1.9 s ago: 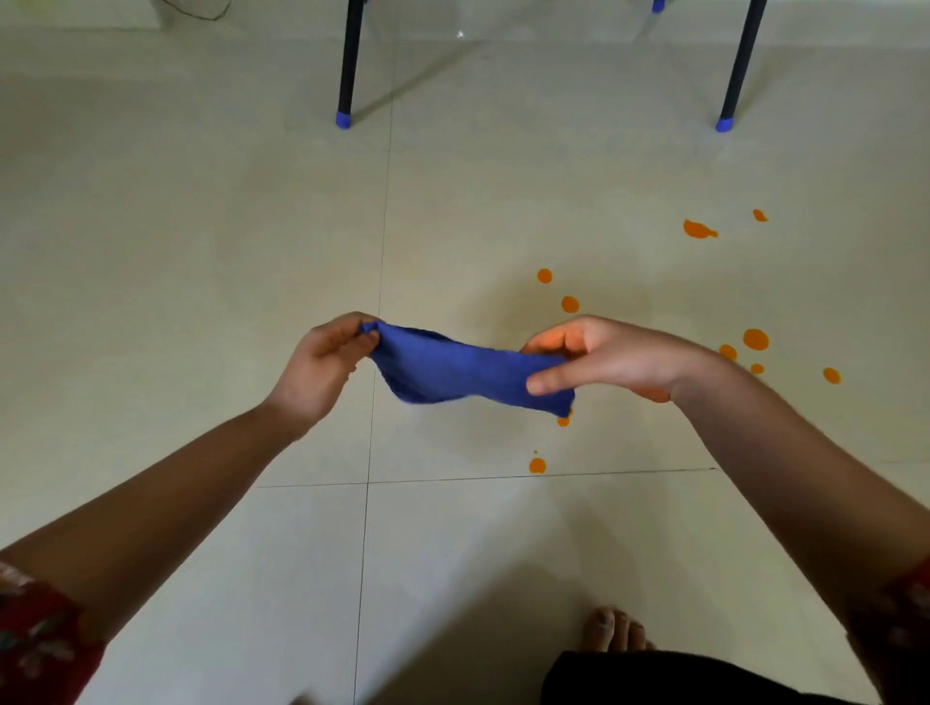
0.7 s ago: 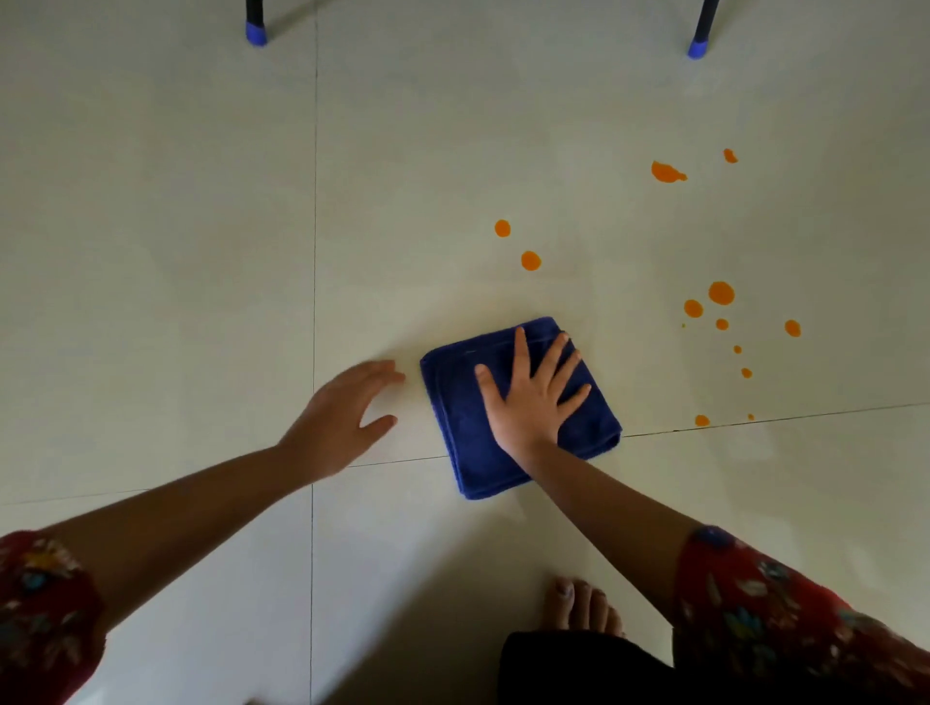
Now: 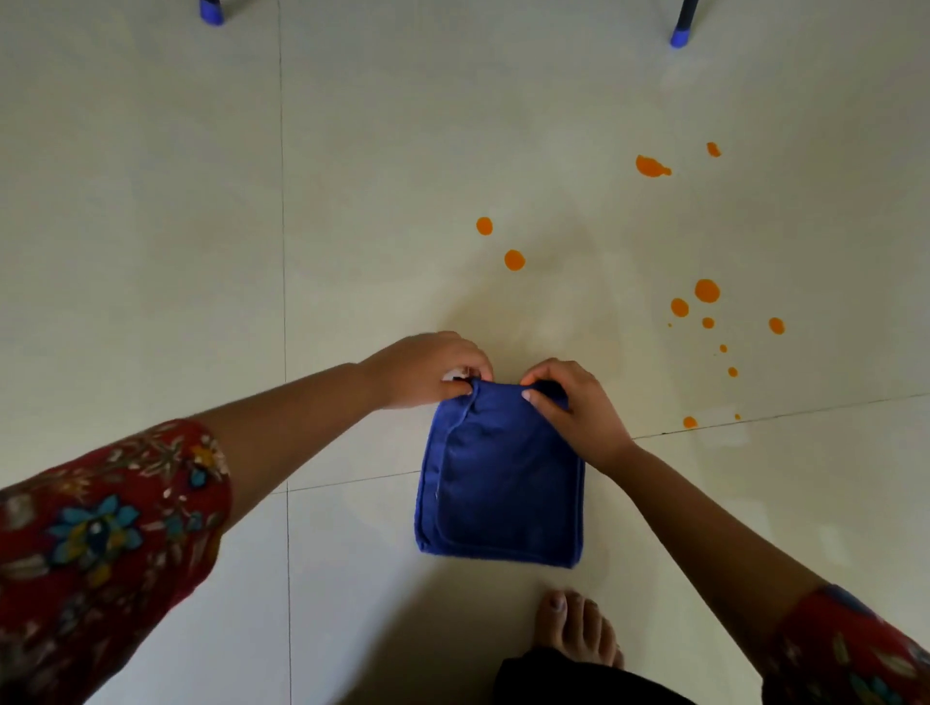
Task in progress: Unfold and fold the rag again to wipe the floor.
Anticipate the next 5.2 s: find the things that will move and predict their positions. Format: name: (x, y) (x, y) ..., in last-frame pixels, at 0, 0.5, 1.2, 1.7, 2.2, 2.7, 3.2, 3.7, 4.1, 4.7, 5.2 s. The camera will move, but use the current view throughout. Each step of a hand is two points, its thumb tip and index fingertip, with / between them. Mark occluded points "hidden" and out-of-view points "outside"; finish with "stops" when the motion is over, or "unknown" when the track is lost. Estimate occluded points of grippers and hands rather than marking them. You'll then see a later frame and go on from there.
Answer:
blue rag: (501, 474) (505, 465) (523, 433) (522, 390) (562, 419) (568, 326) (479, 358) (497, 311) (521, 314) (474, 250) (568, 258)
left hand: (466, 387)/(489, 385) (399, 387)/(393, 349) (325, 424)/(312, 361) (326, 426)/(311, 362) (336, 417)/(312, 360) (375, 387)/(363, 335) (373, 356)/(336, 333) (436, 324)/(407, 297) (442, 330)/(415, 299) stops
right hand: (527, 390)/(522, 386) (424, 484)/(437, 420) (490, 450)/(460, 424) (483, 394)/(468, 363) (526, 413)/(530, 362) (522, 339)/(511, 300) (443, 397)/(411, 369) (463, 325)/(441, 293) (480, 326)/(465, 287) (452, 256)/(432, 230) (533, 256)/(532, 222)

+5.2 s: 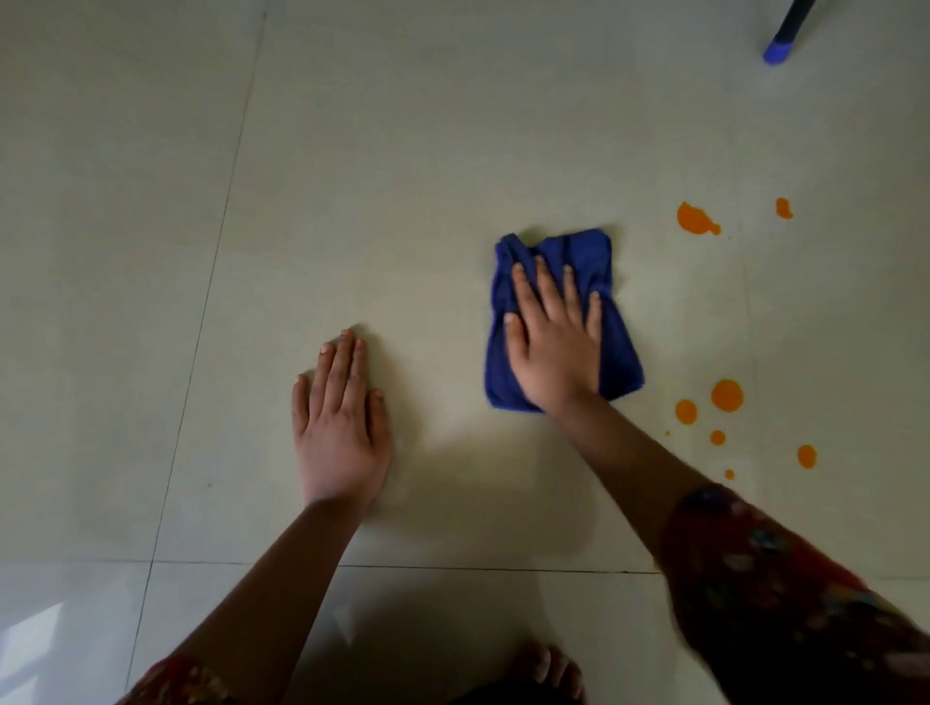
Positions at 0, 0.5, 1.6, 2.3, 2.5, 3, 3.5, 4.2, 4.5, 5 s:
blue rag: (559, 321) (534, 286) (566, 523) (653, 521) (668, 639) (766, 622) (807, 627) (797, 484) (836, 546) (827, 513)
left hand: (372, 391)/(353, 340) (365, 391)/(359, 344) (461, 372)/(468, 338) (504, 413)/(522, 380) (515, 426)/(537, 391) stops
right hand: (515, 312)/(526, 267) (489, 287)/(481, 251) (518, 537)/(500, 485) (616, 491)/(618, 448) (633, 620)/(611, 566) (727, 583)/(730, 536) (775, 577)/(782, 538) (779, 449)/(799, 420) (821, 506)/(841, 477) (809, 477)/(821, 444)

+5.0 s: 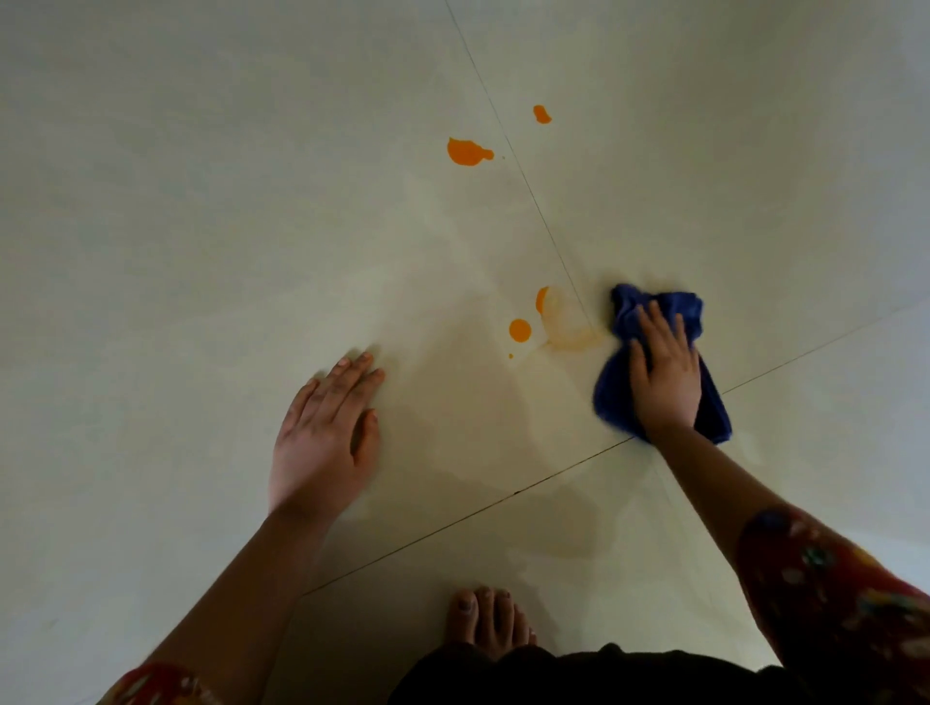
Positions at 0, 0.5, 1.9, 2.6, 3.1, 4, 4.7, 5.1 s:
blue rag: (660, 365) (599, 393) (441, 337) (605, 479) (490, 449) (340, 424) (480, 303) (530, 314)
left hand: (365, 412)/(374, 368) (365, 413)/(374, 369) (361, 404)/(350, 354) (374, 407)/(362, 360) (332, 451)/(323, 392) (144, 531)/(156, 465) (289, 342)/(289, 277) (371, 267)/(348, 220)
right hand: (635, 342)/(639, 310) (558, 405)/(536, 362) (394, 349)/(378, 308) (561, 465)/(572, 414) (441, 462)/(425, 410) (307, 457)/(284, 428) (441, 323)/(424, 274) (507, 351)/(472, 320)

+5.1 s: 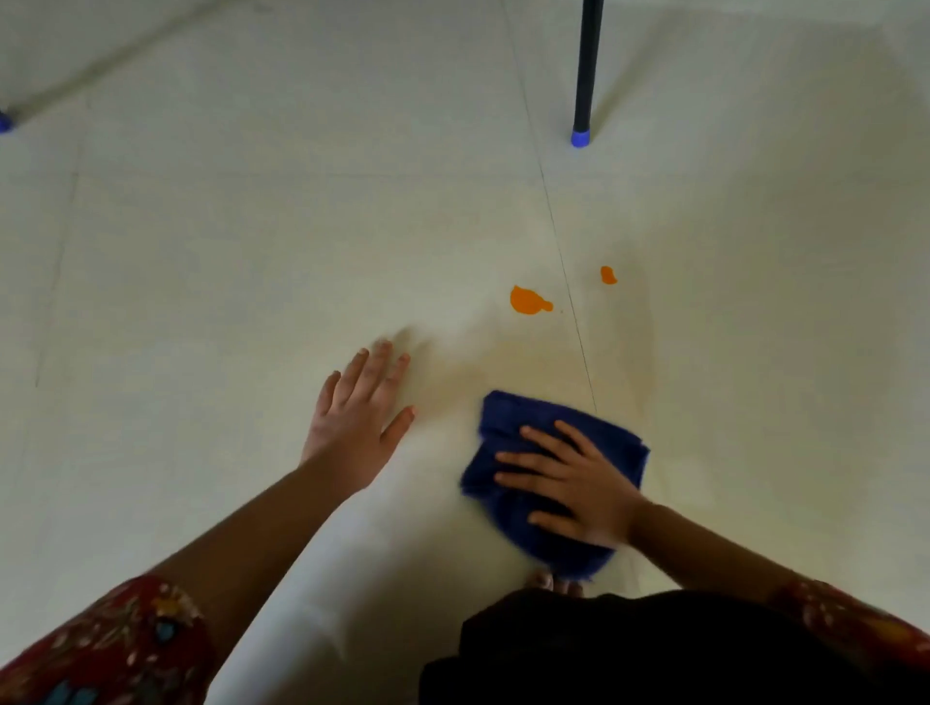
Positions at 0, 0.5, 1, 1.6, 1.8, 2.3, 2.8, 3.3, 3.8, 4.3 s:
blue rag: (555, 478) (630, 457) (701, 428) (681, 295) (608, 316) (558, 324) (524, 340) (497, 354) (518, 464) (558, 357)
left hand: (411, 405)/(402, 353) (442, 426)/(435, 376) (467, 371)/(463, 322) (468, 370)/(462, 320) (469, 370)/(463, 319) (469, 367)/(457, 310) (443, 346)/(436, 303) (408, 340)/(402, 308) (474, 398)/(461, 390) (489, 348)/(479, 342)
right hand: (524, 510)/(497, 469) (590, 448)/(575, 408) (681, 402)/(683, 373) (670, 270)/(685, 249) (579, 304)/(572, 274) (525, 316)/(515, 285) (487, 337)/(479, 302) (461, 351)/(456, 314) (528, 394)/(540, 378) (627, 352)/(640, 334)

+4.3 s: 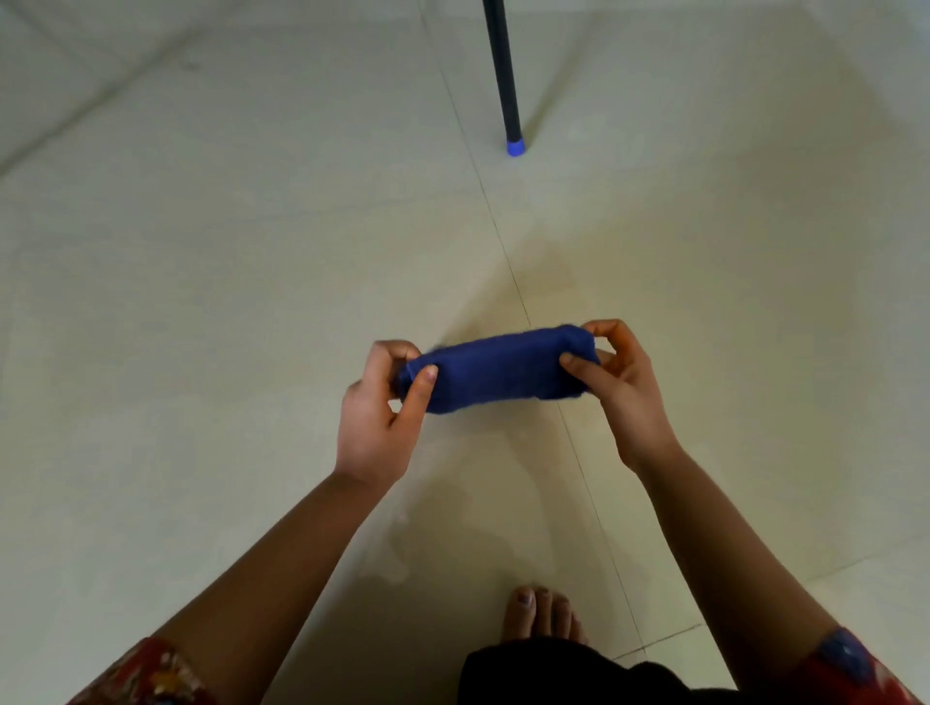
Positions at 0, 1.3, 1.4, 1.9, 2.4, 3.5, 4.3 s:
blue rag: (497, 368) (488, 308) (442, 342) (665, 345) (583, 349) (359, 308) (421, 384)
left hand: (426, 368)/(415, 363) (401, 399)/(387, 355) (402, 398)/(384, 363) (402, 399)/(389, 354) (403, 399)/(390, 356) (309, 464)/(275, 405) (190, 632)/(185, 538)
right hand: (567, 353)/(576, 333) (456, 312)/(456, 272) (409, 359)/(393, 323) (634, 331)/(650, 303) (547, 343)/(556, 306) (323, 323)/(310, 290) (387, 395)/(385, 352)

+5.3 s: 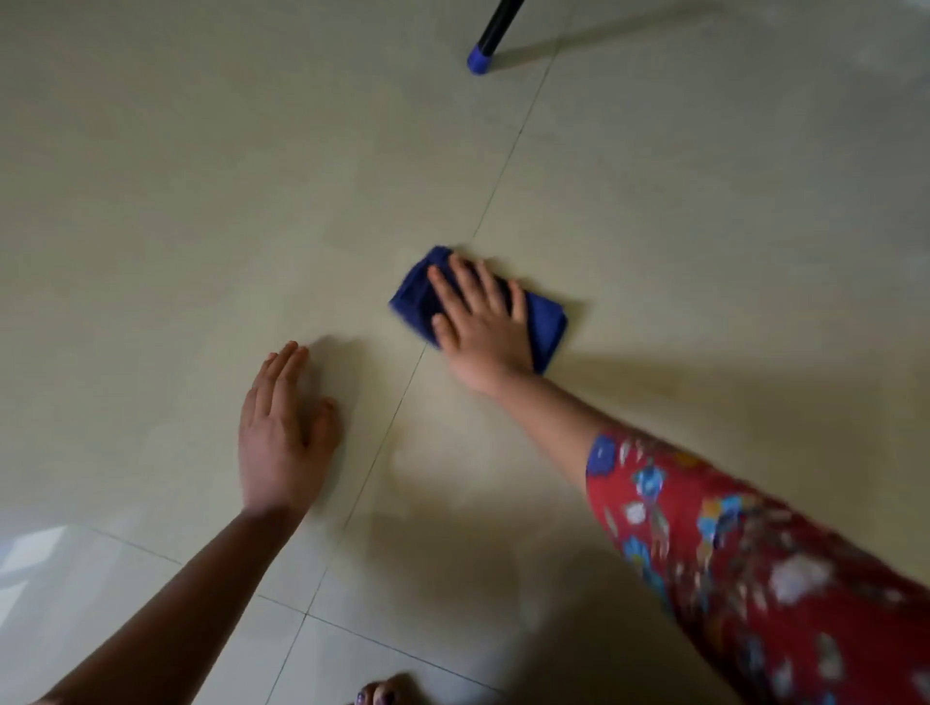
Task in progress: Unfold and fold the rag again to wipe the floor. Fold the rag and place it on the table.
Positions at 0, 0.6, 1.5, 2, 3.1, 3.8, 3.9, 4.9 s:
blue rag: (478, 313) (679, 551) (874, 525) (576, 513) hidden hidden hidden hidden
left hand: (327, 403)/(301, 353) (583, 487)/(591, 441) (599, 456)/(599, 415) (503, 429)/(511, 400) unknown
right hand: (440, 314)/(440, 271) (643, 536)/(664, 486) (842, 483)/(887, 465) (571, 482)/(542, 463) unknown

